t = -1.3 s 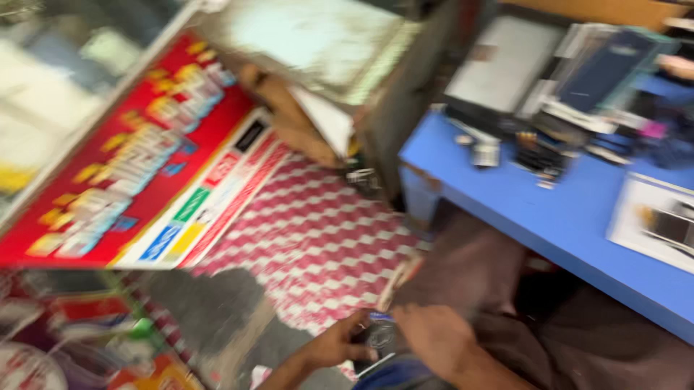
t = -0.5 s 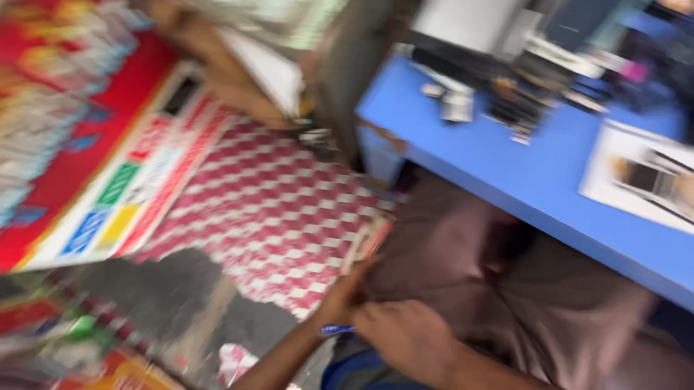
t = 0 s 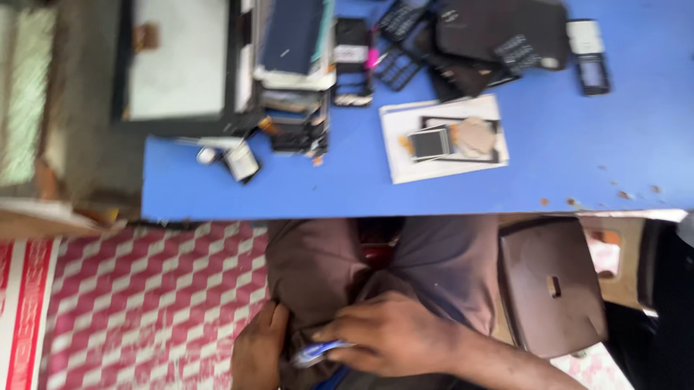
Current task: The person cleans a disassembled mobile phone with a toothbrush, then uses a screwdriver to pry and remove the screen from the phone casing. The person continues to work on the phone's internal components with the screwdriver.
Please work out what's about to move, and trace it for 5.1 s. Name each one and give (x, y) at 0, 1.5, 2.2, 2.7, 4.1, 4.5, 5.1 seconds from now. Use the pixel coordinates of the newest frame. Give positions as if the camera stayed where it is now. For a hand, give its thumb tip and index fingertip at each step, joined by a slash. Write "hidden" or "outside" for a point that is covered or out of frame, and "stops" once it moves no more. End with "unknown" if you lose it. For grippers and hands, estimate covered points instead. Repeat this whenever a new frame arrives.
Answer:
blue and pink toothbrush: (331, 347) (604, 105) (537, 250) (563, 264) (552, 250) (556, 219) (525, 241)
phone front casing with grey keypad: (588, 56) (630, 62) (512, 208) (525, 201) (546, 212) (534, 207) (536, 203)
left hand: (282, 336)/(284, 311) (400, 210)/(393, 192) (466, 216)/(467, 182) (473, 204)/(484, 190) (505, 213)/(512, 196) (492, 203)/(501, 191) (487, 191)/(499, 187)
right hand: (340, 359)/(327, 339) (568, 116)/(609, 104) (519, 263)/(534, 201) (533, 269)/(611, 226) (543, 247)/(550, 206) (544, 245)/(548, 205) (519, 243)/(517, 207)

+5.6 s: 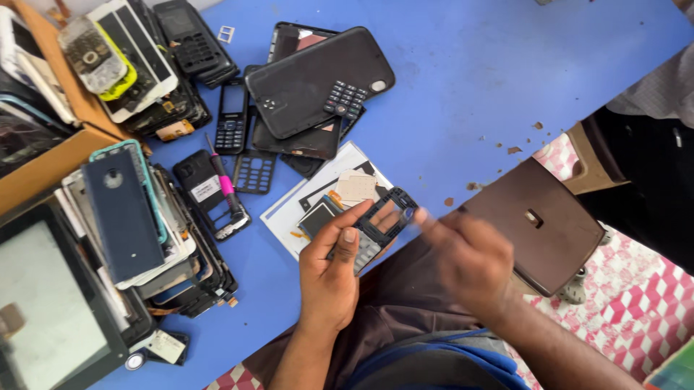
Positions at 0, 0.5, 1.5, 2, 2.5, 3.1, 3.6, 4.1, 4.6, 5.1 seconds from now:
blue and pink toothbrush: (425, 225) (450, 234) (437, 221) (434, 222) (432, 215) (437, 228) (442, 239) (433, 243) (447, 236) (436, 228)
phone front casing with grey keypad: (374, 230) (376, 230) (383, 230) (382, 229) (385, 229) (387, 229) (338, 256) (348, 253) (346, 244) (344, 236)
left hand: (352, 227)/(371, 204) (352, 231)/(369, 208) (368, 235)/(375, 211) (366, 233)/(375, 211) (371, 233)/(377, 211) (368, 239)/(373, 219) (319, 253)/(327, 230) (332, 259)/(339, 235) (331, 246)/(329, 223) (325, 237)/(330, 218)
right hand: (435, 243)/(410, 223) (444, 234)/(436, 221) (441, 231)/(426, 208) (444, 236)/(427, 210) (446, 235)/(426, 199) (441, 227)/(420, 198) (432, 242)/(424, 220) (425, 249)/(418, 228) (433, 243)/(430, 222) (420, 247)/(406, 228)

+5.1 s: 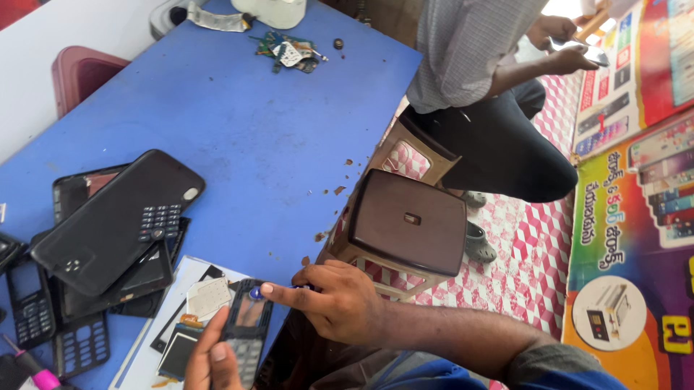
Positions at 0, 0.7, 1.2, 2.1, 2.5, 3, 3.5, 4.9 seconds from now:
blue and pink toothbrush: (298, 289) (271, 331) (278, 340) (275, 331) (281, 321) (281, 311) (305, 273) (285, 323)
phone front casing with grey keypad: (244, 330) (240, 334) (248, 336) (246, 327) (257, 320) (238, 315) (241, 316) (244, 330)
left hand: (219, 349)/(224, 320) (213, 350)/(223, 317) (218, 351)/(230, 318) (215, 348)/(231, 312) (232, 339)/(239, 301) (212, 331)/(225, 292) (214, 334)/(229, 292) (242, 353)/(234, 310)
right hand: (298, 313)/(264, 311) (278, 324)/(245, 332) (288, 326)/(256, 332) (288, 339)/(254, 343) (292, 320)/(254, 332) (290, 313)/(255, 321) (299, 291)/(284, 251) (323, 322)/(273, 317)

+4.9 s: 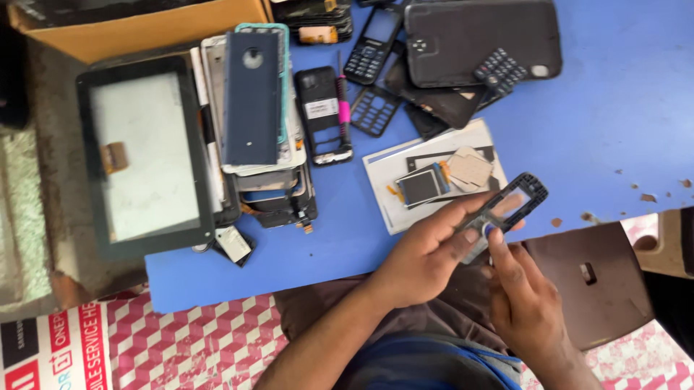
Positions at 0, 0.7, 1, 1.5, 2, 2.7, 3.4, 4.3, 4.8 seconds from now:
blue and pink toothbrush: (494, 243) (499, 226) (555, 261) (534, 146) (539, 160) stops
phone front casing with grey keypad: (497, 219) (480, 195) (447, 196) (414, 186) (391, 201) (384, 219) (446, 245) (458, 222) (453, 221)
pink and black screwdriver: (344, 107) (344, 107) (344, 107) (344, 107) (344, 107) (358, 105) (634, 291) (531, 272) (518, 269)
left hand: (481, 232)/(500, 195) (452, 202)/(477, 177) (424, 206)/(445, 172) (401, 195)/(404, 161) (378, 212)/(377, 173) (368, 232)/(370, 195) (434, 246)/(444, 215) (450, 251)/(445, 208) (439, 251)/(443, 214)
right hand: (509, 274)/(499, 230) (488, 267)/(478, 253) (531, 266)/(553, 237) (554, 173)/(548, 134) (586, 182)/(585, 162) (349, 154)/(350, 123) outside/(661, 288) (529, 276)/(540, 260) (510, 268)/(523, 252)

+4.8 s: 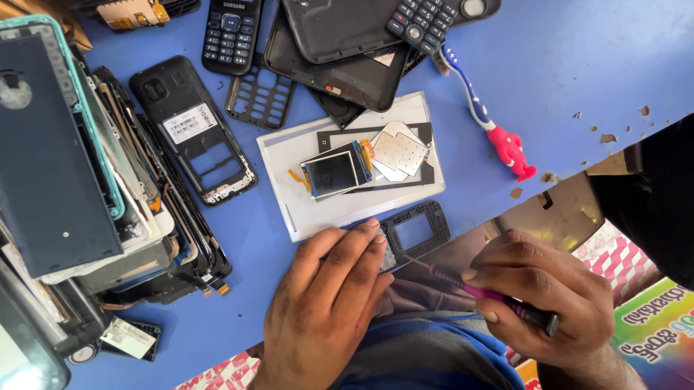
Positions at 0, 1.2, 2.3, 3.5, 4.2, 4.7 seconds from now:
pink and black screwdriver: (480, 292) (476, 309) (456, 314) (498, 305) (494, 300) (516, 305)
left hand: (387, 280)/(380, 239) (389, 274)/(383, 241) (388, 274)/(383, 245) (387, 275)/(385, 254) stops
right hand: (472, 294)/(483, 269) (448, 301)/(448, 285) (440, 299)/(437, 275) (466, 273)/(473, 256) (456, 269)/(461, 263) (475, 268)/(486, 259)

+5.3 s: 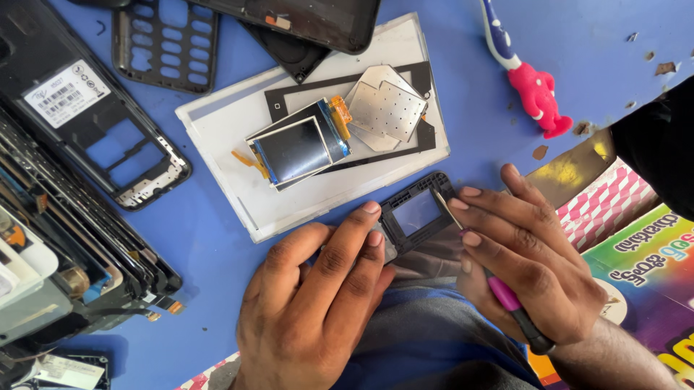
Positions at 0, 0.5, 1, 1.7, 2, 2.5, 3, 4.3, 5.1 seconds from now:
pink and black screwdriver: (494, 278) (512, 258) (513, 247) (514, 246) (512, 241) (510, 248) (476, 279) (470, 322) (475, 322)
right hand: (464, 244)/(474, 233) (470, 229)/(482, 218) (469, 216)/(484, 213) (470, 213)/(479, 210) (468, 209)/(480, 206) (470, 214)/(481, 216) (436, 253)/(455, 255) (439, 284)/(443, 282) (437, 280)/(443, 285)

